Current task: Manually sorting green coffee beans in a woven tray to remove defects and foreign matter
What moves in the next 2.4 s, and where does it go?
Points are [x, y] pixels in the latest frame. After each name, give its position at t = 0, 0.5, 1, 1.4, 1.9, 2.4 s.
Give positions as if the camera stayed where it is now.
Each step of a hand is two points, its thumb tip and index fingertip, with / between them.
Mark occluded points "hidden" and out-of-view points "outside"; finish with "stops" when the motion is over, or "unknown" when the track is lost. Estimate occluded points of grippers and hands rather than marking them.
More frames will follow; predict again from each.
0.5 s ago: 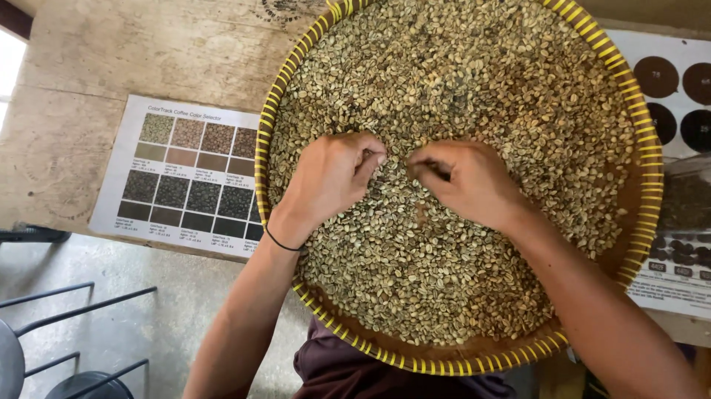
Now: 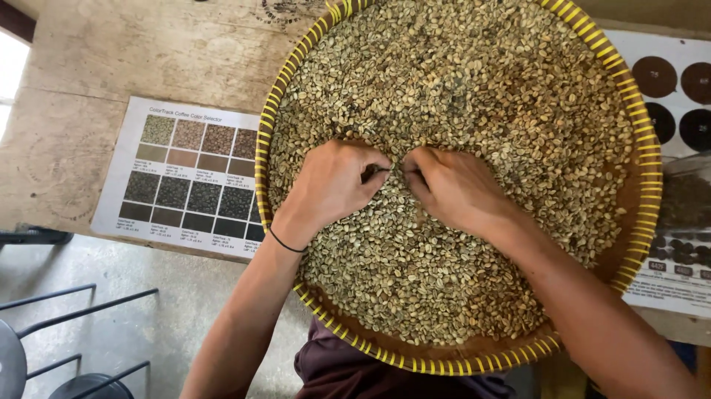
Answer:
small bunch of dark defective coffee beans: [368, 173] [357, 162] [344, 149] [362, 169] [359, 167] [356, 166]
small bunch of dark defective coffee beans: [435, 175] [433, 181] [431, 186] [430, 192] [429, 200] [434, 184]
left hand: [383, 171]/[387, 166] [385, 170]/[386, 170] [354, 116]/[358, 134] [379, 140]/[394, 149] [377, 154]/[393, 163] [382, 174]/[395, 174]
right hand: [419, 185]/[414, 178] [451, 169]/[428, 181] [418, 188]/[411, 187] [443, 170]/[422, 180] [407, 208]/[404, 197] [423, 200]/[413, 195]

